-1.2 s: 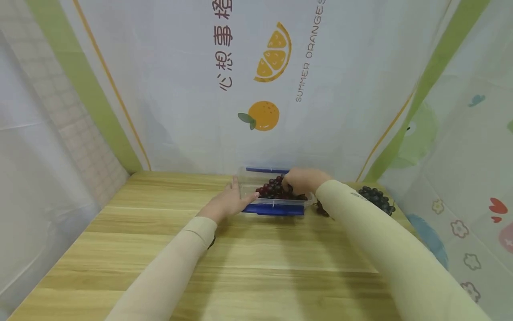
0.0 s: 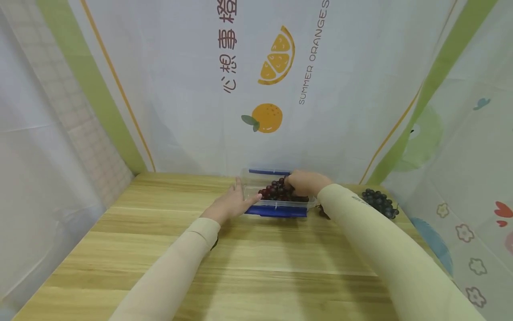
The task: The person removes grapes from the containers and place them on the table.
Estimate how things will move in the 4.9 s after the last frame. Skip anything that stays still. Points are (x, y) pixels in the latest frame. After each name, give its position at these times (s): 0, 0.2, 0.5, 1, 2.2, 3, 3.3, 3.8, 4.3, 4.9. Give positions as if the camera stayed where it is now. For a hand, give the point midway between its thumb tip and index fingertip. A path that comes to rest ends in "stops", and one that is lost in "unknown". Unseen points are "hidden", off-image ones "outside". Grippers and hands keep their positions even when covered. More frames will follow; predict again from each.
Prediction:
large red grape bunch: (295, 194) (295, 194) (295, 194) (293, 195) (292, 189) (288, 190) (291, 189) (296, 183) (299, 173) (323, 160)
right hand: (286, 193) (285, 190) (285, 188) (284, 189) (289, 173) (274, 186) (279, 185) (285, 172) (289, 158) (317, 139)

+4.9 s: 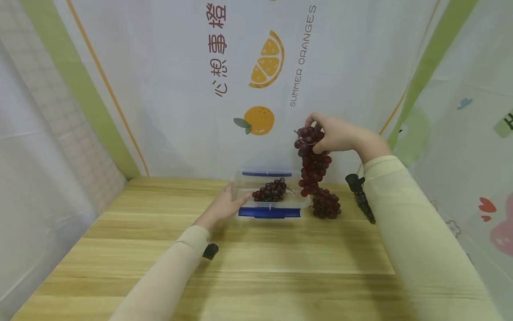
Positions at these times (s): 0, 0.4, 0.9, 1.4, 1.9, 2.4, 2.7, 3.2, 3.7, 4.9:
large red grape bunch: (313, 160) (330, 173) (339, 194) (343, 220) (347, 238) (353, 253) (357, 256) (359, 259) (359, 263) (358, 273)
right hand: (307, 140) (322, 150) (332, 171) (332, 198) (337, 218) (338, 233) (336, 235) (336, 241) (333, 242) (306, 206)

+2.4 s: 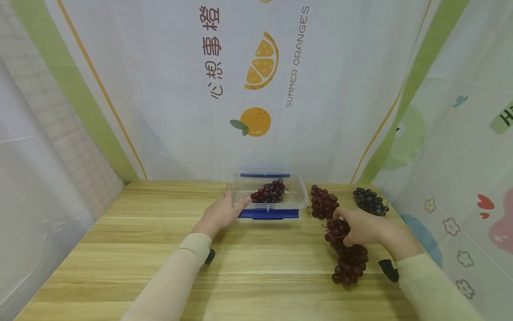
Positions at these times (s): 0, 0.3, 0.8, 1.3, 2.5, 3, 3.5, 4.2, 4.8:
large red grape bunch: (349, 253) (351, 256) (353, 259) (351, 262) (334, 283) stops
right hand: (336, 234) (334, 235) (334, 242) (331, 243) (304, 206) (277, 192) (261, 200) (257, 205) (256, 204)

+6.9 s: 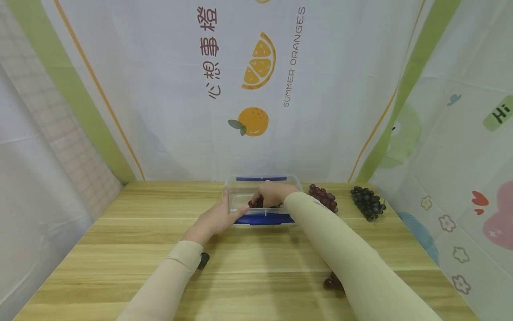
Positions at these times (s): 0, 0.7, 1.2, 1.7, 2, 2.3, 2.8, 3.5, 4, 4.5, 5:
slender red-purple grape bunch: (259, 202) (259, 201) (258, 202) (260, 201) (265, 200) (274, 200) (266, 201) (259, 201) (260, 202) (265, 199) (272, 186)
right hand: (254, 206) (254, 205) (253, 206) (254, 207) (256, 204) (263, 199) (263, 201) (253, 202) (256, 206) (261, 201) (266, 183)

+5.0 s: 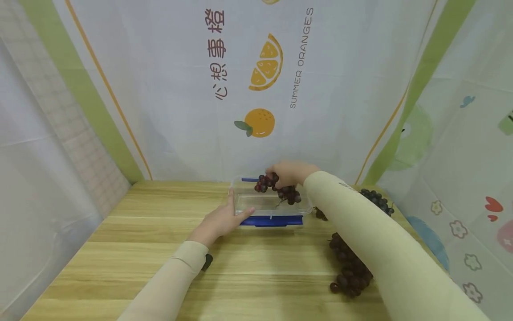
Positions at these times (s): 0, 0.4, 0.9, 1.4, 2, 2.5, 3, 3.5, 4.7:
slender red-purple grape bunch: (278, 187) (283, 174) (287, 176) (302, 176) (325, 176) (352, 171) (381, 192) (403, 227) (400, 257)
right hand: (272, 185) (276, 172) (281, 174) (295, 175) (317, 173) (341, 167) (373, 185) (393, 222) (395, 250)

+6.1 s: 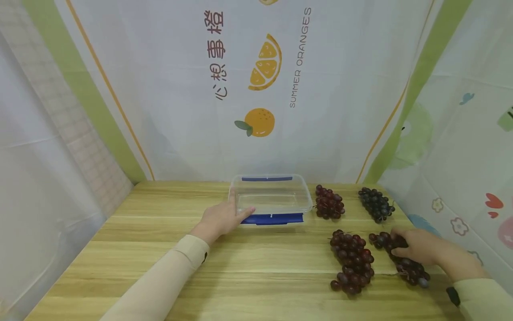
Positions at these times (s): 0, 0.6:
right hand: (389, 248) (384, 237)

